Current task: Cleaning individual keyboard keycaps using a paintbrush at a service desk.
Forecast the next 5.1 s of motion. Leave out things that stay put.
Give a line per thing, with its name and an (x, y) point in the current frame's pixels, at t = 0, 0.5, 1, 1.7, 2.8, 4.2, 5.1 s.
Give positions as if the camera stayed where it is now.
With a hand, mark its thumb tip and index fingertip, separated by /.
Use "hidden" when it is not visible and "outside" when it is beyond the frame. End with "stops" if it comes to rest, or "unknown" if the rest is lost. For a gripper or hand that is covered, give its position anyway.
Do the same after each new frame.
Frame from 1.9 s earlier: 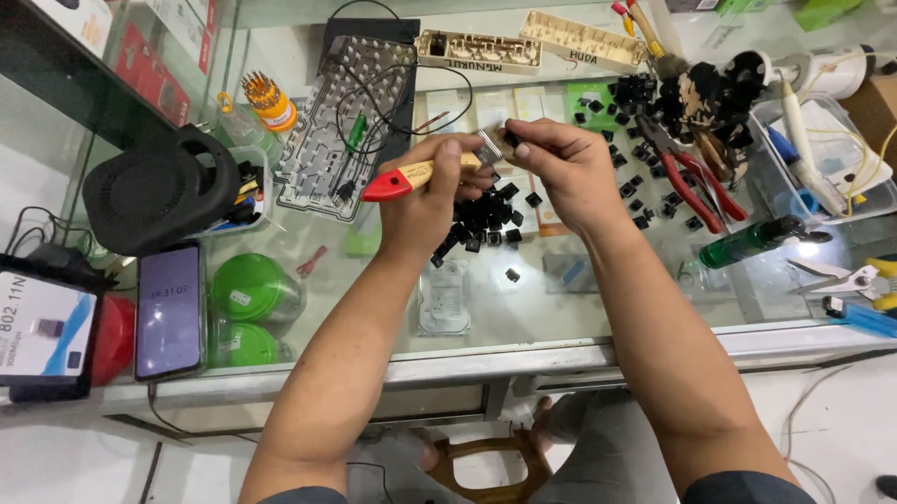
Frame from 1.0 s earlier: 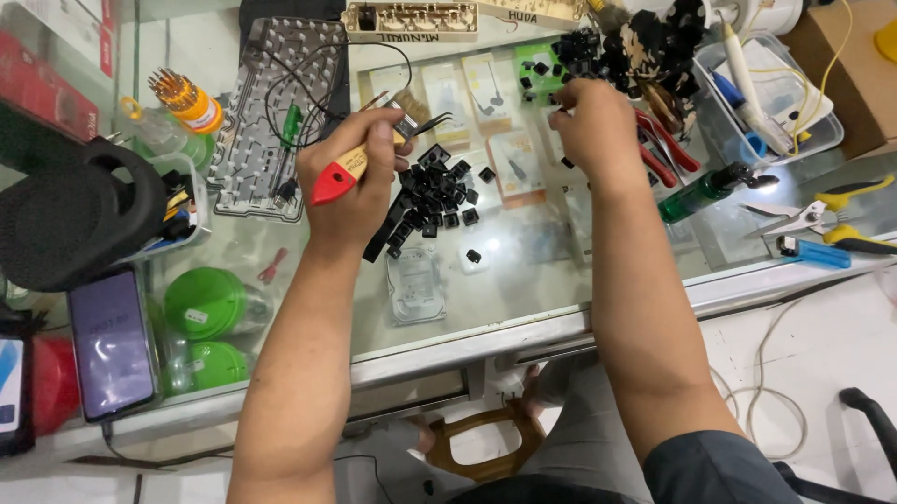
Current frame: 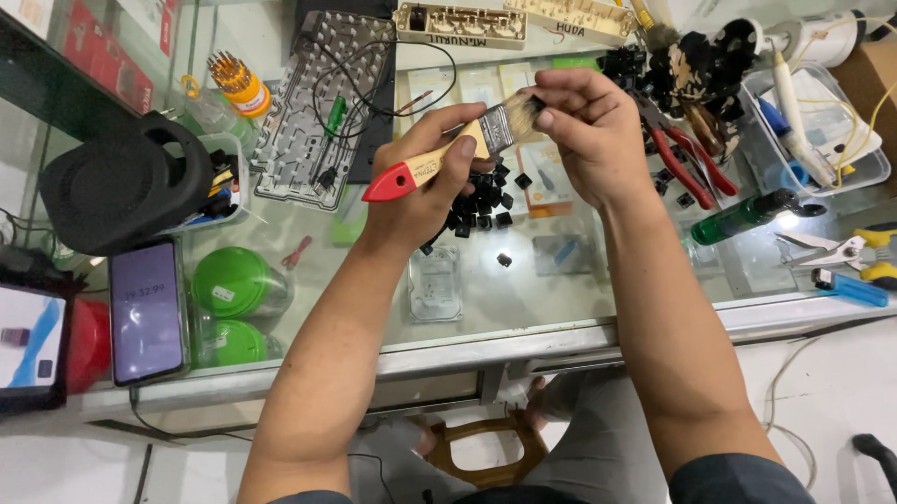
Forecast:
black keycap: (535, 106) (528, 119) (519, 126) stops
left hand: (469, 141)/(482, 113) (470, 147)/(488, 126) (458, 137)/(471, 112) (445, 136)/(464, 114) (473, 150)/(486, 124) (471, 146)/(477, 117) (465, 143)/(476, 117)
right hand: (536, 119)/(542, 81) (534, 121)/(530, 100) (526, 126)/(522, 108) (525, 126)/(523, 107) (523, 126)/(523, 110) (526, 115)/(512, 104) (521, 124)/(512, 105)

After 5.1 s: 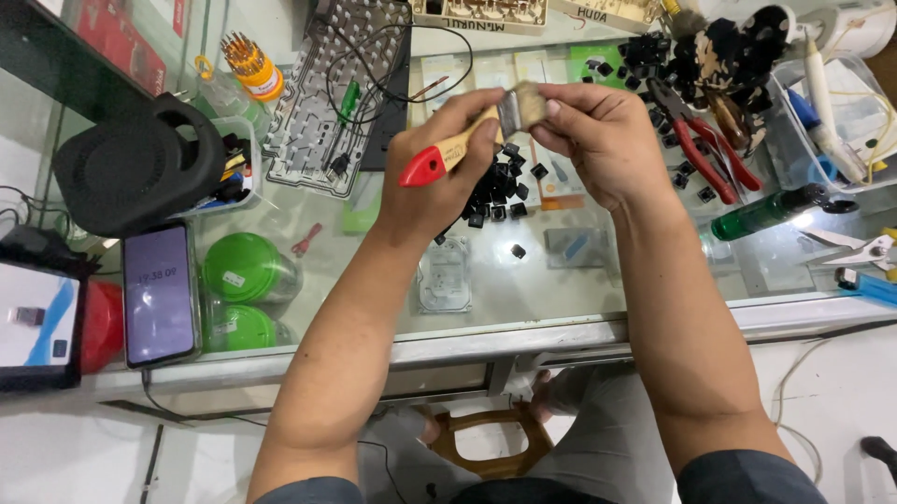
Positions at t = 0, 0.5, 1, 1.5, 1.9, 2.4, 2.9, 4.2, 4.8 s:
wooden paintbrush with red tip: (468, 141) (450, 122) (455, 129) (466, 134) (471, 142) (477, 126) (478, 133) (477, 145) (477, 148)
black keycap: hidden hidden hidden (645, 72) (601, 74) (539, 94) (540, 98) (549, 120) (548, 118)
left hand: (491, 128)/(502, 102) (466, 108)/(468, 81) (471, 112)/(472, 86) (484, 123)/(486, 97) (494, 129)/(496, 110) (493, 116)/(491, 91) (501, 124)/(503, 89) (507, 131)/(518, 106) (507, 129)/(521, 106)
right hand: (546, 110)/(537, 91) (554, 106)/(541, 93) (691, 66)/(687, 49) (652, 73)/(647, 61) (601, 87)/(606, 74) (545, 107)/(541, 71) (549, 110)/(539, 82) (548, 121)/(535, 101) (551, 118)/(539, 97)

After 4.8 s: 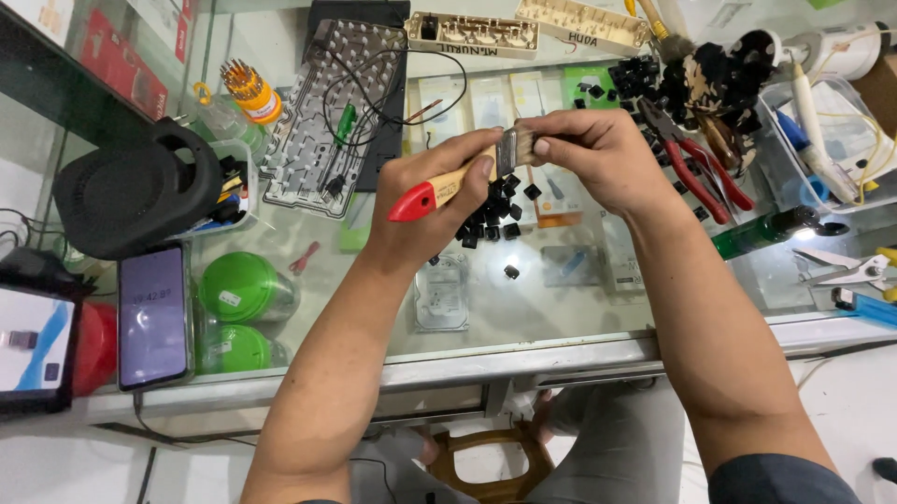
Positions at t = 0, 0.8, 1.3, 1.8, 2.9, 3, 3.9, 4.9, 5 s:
wooden paintbrush with red tip: (460, 178) (470, 185) (464, 186) (466, 195) (460, 187) (459, 183) (427, 158) (462, 172) (461, 174)
black keycap: (534, 144) (534, 143) (529, 146) (537, 130) (535, 144) (534, 146) (518, 162) hidden hidden
black keycap: hidden hidden hidden hidden hidden hidden hidden (641, 124) (618, 116)
left hand: (488, 160)/(501, 138) (495, 171)/(507, 151) (498, 172)/(513, 153) (497, 177)/(511, 164) (493, 170)/(508, 144) (486, 163)/(500, 137) (447, 138)/(442, 109) (481, 153)/(484, 125) (483, 157)/(486, 127)
right hand: (536, 144)/(524, 124) (533, 149)/(527, 125) (528, 152)/(520, 129) (544, 132)/(535, 110) (534, 140)/(526, 124) (538, 146)/(529, 122) (525, 167)/(508, 149) (647, 131)/(642, 129) (626, 119)/(622, 112)

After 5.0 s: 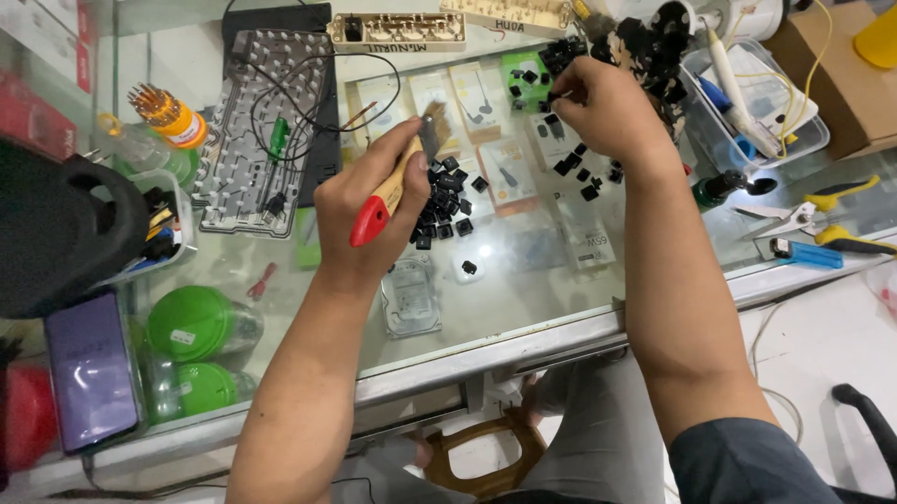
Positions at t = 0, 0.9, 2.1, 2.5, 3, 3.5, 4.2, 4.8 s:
wooden paintbrush with red tip: (397, 176) (395, 176) (394, 194) (402, 204) (393, 194) (387, 196) (402, 212) (391, 218)
black keycap: (554, 98) (483, 114) (496, 133) (500, 137) (495, 147) (488, 145) (494, 138) (489, 145)
left hand: (417, 157)/(415, 125) (414, 164)/(413, 129) (420, 179)/(427, 140) (430, 187)/(440, 159) (417, 171)/(429, 143) (413, 175)/(424, 145) (438, 190)/(450, 162) (427, 191)/(446, 164)
right hand: (561, 100)/(557, 94) (492, 117)/(484, 102) (503, 141)/(500, 120) (502, 143)/(502, 124) (494, 149)/(495, 129) (487, 148)/(485, 132) (496, 144)/(497, 126) (490, 153)/(490, 135)

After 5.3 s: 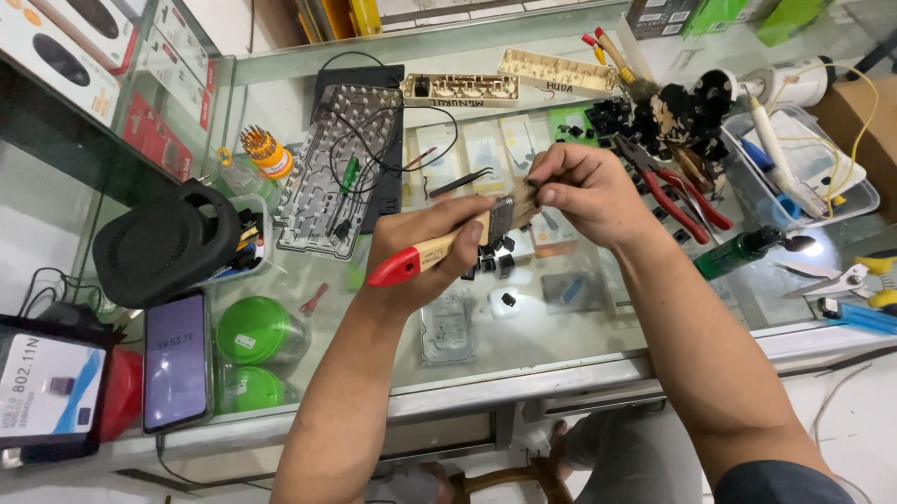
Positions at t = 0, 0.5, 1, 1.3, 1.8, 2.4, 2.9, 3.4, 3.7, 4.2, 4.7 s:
wooden paintbrush with red tip: (451, 242) (432, 227) (429, 221) (436, 225) (412, 201) (434, 209) (464, 214) (458, 214) (453, 213) (442, 213) (454, 216)
black keycap: (534, 192) (534, 177) (530, 175) (513, 183) hidden hidden hidden hidden hidden hidden hidden
black keycap: hidden hidden hidden hidden hidden (591, 150) (518, 171) (529, 166) stops
left hand: (481, 223)/(495, 202) (442, 208)/(459, 190) (442, 203)/(460, 184) (455, 205)/(468, 201) (420, 181)/(430, 170) (450, 190)/(456, 185) (489, 204)/(491, 171) (481, 197)/(477, 169) (475, 190)/(474, 167) (464, 189)/(465, 167) (476, 197)/(476, 173)
right hand: (537, 194)/(536, 182) (542, 172)/(530, 156) (534, 175)/(520, 153) (517, 184)/(505, 156) (562, 157)/(548, 137) (585, 157)/(593, 152) (523, 172)/(506, 154) (533, 166)/(526, 144) (527, 165)/(506, 156) (527, 173)/(504, 151) (530, 166)/(505, 149)

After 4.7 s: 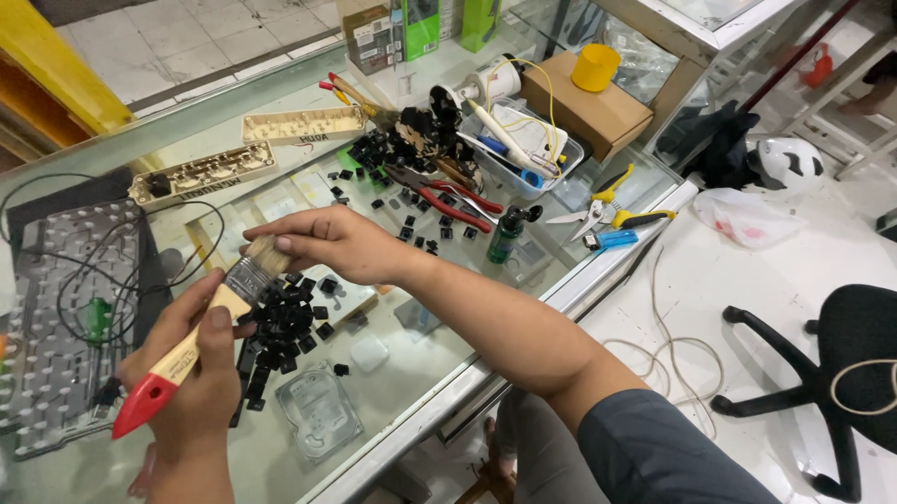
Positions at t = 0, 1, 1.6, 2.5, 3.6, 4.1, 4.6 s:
wooden paintbrush with red tip: (200, 336) (211, 339) (200, 344) (195, 336) (218, 324) (205, 340) (195, 345)
black keycap: (279, 249) (270, 256) (270, 268) hidden hidden hidden hidden
left hand: (214, 307)/(214, 277) (223, 317)/(222, 291) (214, 316)/(222, 292) (193, 311)/(198, 287) (232, 316)/(213, 282) (210, 318)/(217, 295) (200, 323)/(206, 300)
right hand: (277, 243)/(245, 235) (272, 247)/(243, 241) (270, 268)/(258, 253) (365, 195)/(318, 181) (271, 248)/(270, 245) (275, 251)/(268, 236) (278, 259)/(272, 243)

